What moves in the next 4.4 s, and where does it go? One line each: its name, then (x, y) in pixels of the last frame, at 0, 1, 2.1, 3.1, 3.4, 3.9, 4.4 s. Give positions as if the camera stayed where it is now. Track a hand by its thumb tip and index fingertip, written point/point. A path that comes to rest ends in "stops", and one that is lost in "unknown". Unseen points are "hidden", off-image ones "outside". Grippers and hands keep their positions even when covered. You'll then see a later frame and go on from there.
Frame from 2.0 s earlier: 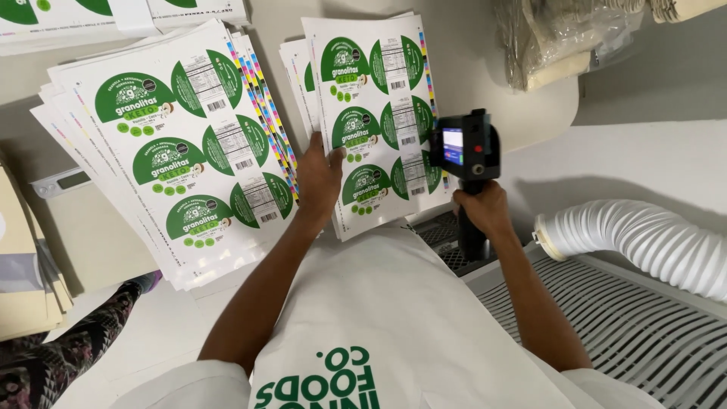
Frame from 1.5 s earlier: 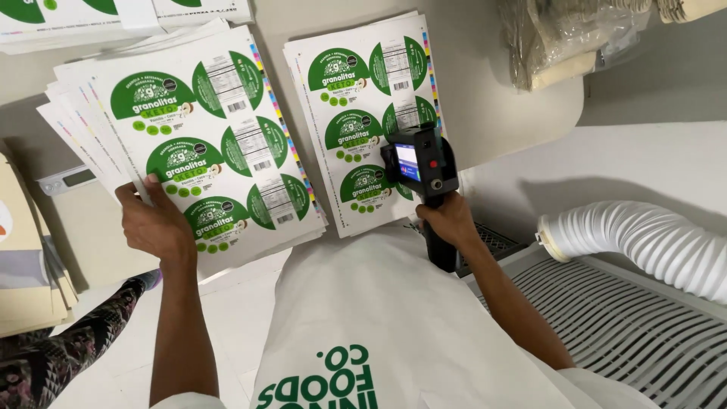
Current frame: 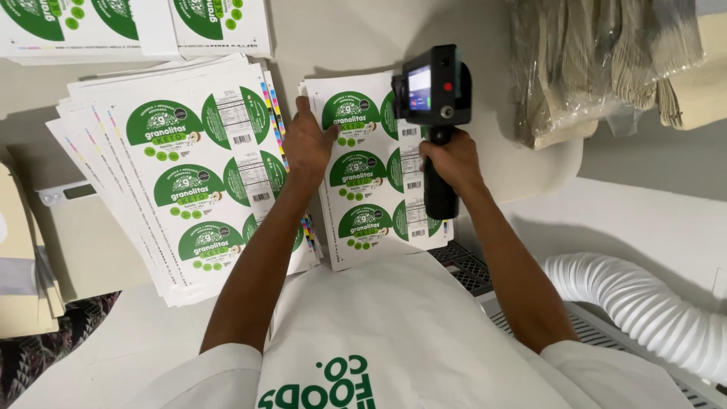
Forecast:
black handheld inkjet printer: (435, 108) (435, 100) (420, 164) (421, 230) (458, 228) (429, 231) (471, 209)
sheet of green granolitas labels: (377, 168) (211, 182) (206, 178) (206, 178) (206, 178) hidden hidden
sheet of green granolitas labels: hidden (379, 167) (379, 167) (379, 167) (382, 170) (217, 187) (203, 184)
left hand: (336, 130)/(312, 108) (143, 183)/(146, 215) (333, 113)/(314, 76) (344, 178)/(323, 158) (351, 193)/(334, 176) (149, 203)/(152, 214) (274, 145)/(256, 141)
right hand: (419, 152)/(424, 155) (421, 149)/(426, 137) (411, 200)/(417, 196) (413, 260)/(417, 260) (439, 256)/(447, 256) (420, 264)/(424, 259) (454, 243)/(459, 241)

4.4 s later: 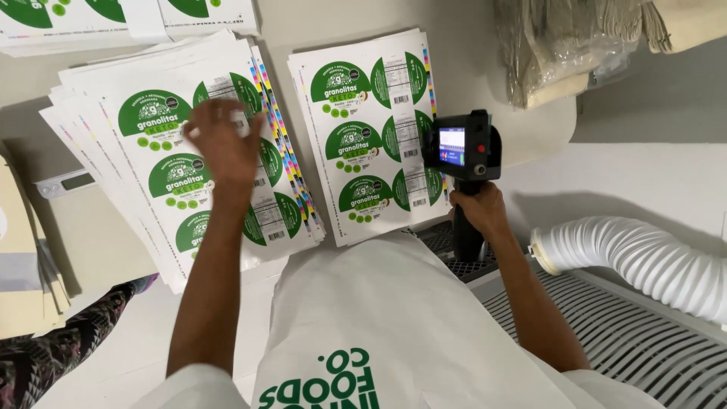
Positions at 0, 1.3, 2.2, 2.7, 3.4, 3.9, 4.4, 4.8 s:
black handheld inkjet printer: (467, 165) (399, 50) (466, 65) (463, 65) (462, 65) (480, 59) (475, 59) (471, 59)
left hand: (264, 114)/(247, 112) (318, 83)/(296, 52) (317, 108)/(299, 92) (310, 99)/(287, 64) (294, 67)/(296, 58) (321, 127)/(312, 124) (316, 132)/(316, 129) (339, 136)/(338, 120)
right hand: (453, 201)/(458, 200) (396, 106)/(400, 101) (430, 100)/(433, 91) (424, 98)/(432, 92) (432, 103)/(434, 93) (450, 93)/(462, 84) (452, 88)/(473, 86) (343, 118)/(348, 105)

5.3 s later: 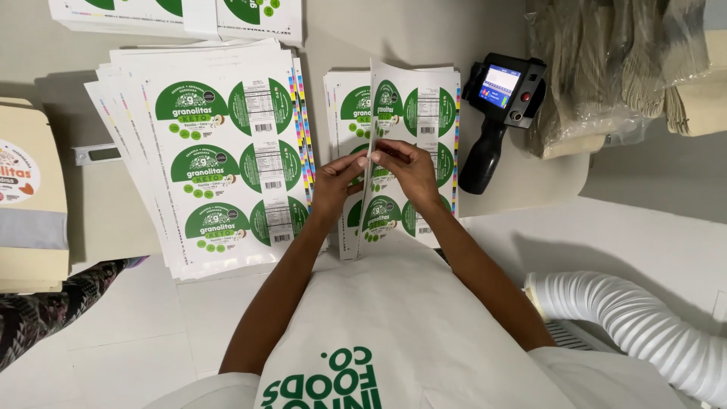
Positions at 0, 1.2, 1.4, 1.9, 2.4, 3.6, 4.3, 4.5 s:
sheet of green granolitas labels: (404, 162) (410, 161) (409, 161) (409, 161) (408, 160) (395, 156) (383, 149) (383, 147)
left hand: (366, 159)/(366, 150) (363, 155)/(365, 148) (365, 154)/(364, 150) (382, 161)/(378, 155) (379, 159)/(377, 152) (350, 146)/(347, 142) (432, 149)/(426, 147) (440, 147)/(423, 145)
right hand: (370, 154)/(377, 140) (366, 162)/(380, 145) (370, 161)/(378, 145) (380, 148)/(383, 141) (377, 152)/(381, 141) (433, 139)/(452, 121) (450, 144)/(454, 138) (455, 143)/(448, 151)

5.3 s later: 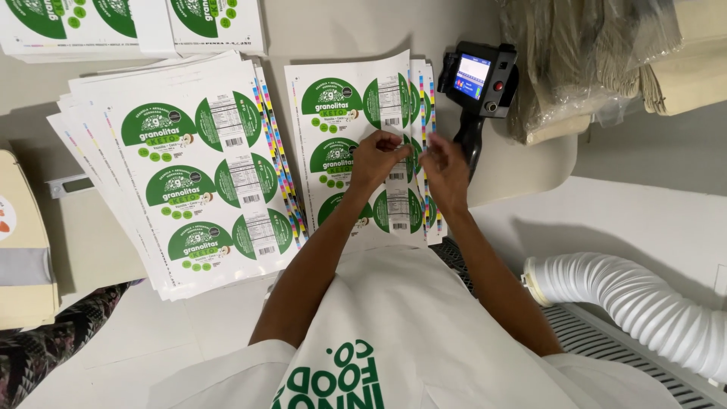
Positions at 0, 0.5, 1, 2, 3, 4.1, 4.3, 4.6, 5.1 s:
black handheld inkjet printer: (478, 95) (478, 95) (476, 100) (393, 88) (432, 151) (455, 218) (433, 223) (411, 228) (429, 182)
sheet of green granolitas labels: (359, 152) (380, 145) (217, 181) (209, 181) (209, 181) (209, 181) hidden hidden hidden
sheet of green granolitas labels: hidden hidden (364, 157) (364, 157) (364, 157) (332, 167) (218, 173) (195, 178) (195, 178)
left hand: (416, 145)/(400, 143) (332, 148)/(321, 152) (164, 189)/(116, 188) (325, 103)/(300, 67) (329, 123)/(299, 102) (287, 194)/(268, 187) (174, 212)/(164, 214) (156, 205)/(115, 213) (323, 117)/(302, 79)
right hand: (421, 151)/(430, 134) (434, 168)/(434, 154) (456, 128)/(456, 130) (384, 124)/(388, 121) (413, 178)/(419, 191) (434, 236)/(437, 249) (417, 241)/(422, 261) (408, 251)/(407, 261) (422, 211)/(419, 221)

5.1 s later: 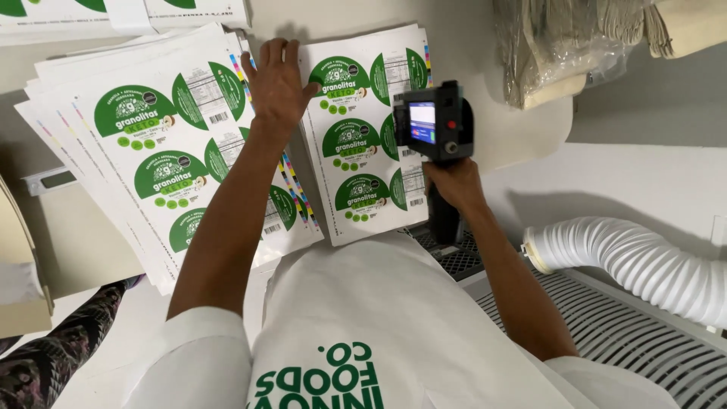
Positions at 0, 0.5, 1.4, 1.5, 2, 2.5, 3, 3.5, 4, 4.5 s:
black handheld inkjet printer: (436, 140) (438, 113) (449, 37) (469, 41) (478, 52) (489, 46) (489, 46) (489, 46) (485, 54) (499, 34)
sheet of green granolitas labels: (370, 134) (370, 134) (370, 134) (370, 134) (371, 130) (365, 122) (391, 100) (187, 162) (181, 162) (181, 162)
left hand: (318, 85)/(293, 45) (317, 77)/(294, 40) (308, 76)/(298, 44) (303, 68)/(303, 49) (298, 79)/(293, 80) (388, 104)/(360, 103) (337, 123)/(283, 102) (153, 188)/(143, 212) (306, 93)/(284, 59) (307, 71)/(296, 46)
right hand: (428, 174)/(425, 185) (431, 151)/(433, 149) (439, 85)/(438, 85) (451, 84)/(453, 83) (454, 82)/(470, 86) (412, 110)/(406, 105) (445, 122)/(443, 107) (463, 123)/(459, 120) (458, 82)/(460, 86) (472, 95)/(460, 91)

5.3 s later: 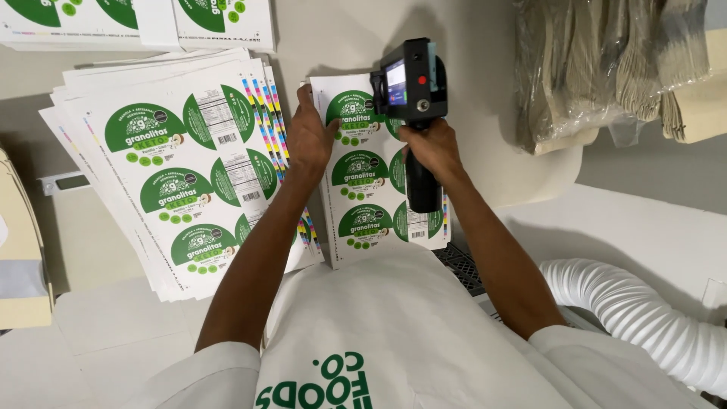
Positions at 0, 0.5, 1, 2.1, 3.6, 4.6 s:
black handheld inkjet printer: (412, 101) (446, 153) (450, 175) (470, 245) (464, 153) (483, 106)
sheet of green granolitas labels: (381, 168) (381, 168) (381, 168) (330, 170) (196, 177) (196, 177)
sheet of green granolitas labels: hidden hidden hidden (405, 189) (405, 189) (341, 146)
left hand: (336, 124)/(312, 92) (350, 155)/(324, 132) (349, 154)/(324, 132) (274, 175)/(254, 167) (341, 105)/(311, 83) (281, 146)/(271, 140)
right hand: (400, 134)/(404, 144) (427, 180)/(433, 198) (432, 191)/(436, 207) (449, 244)/(447, 256) (448, 175)/(445, 179) (459, 136)/(453, 132)

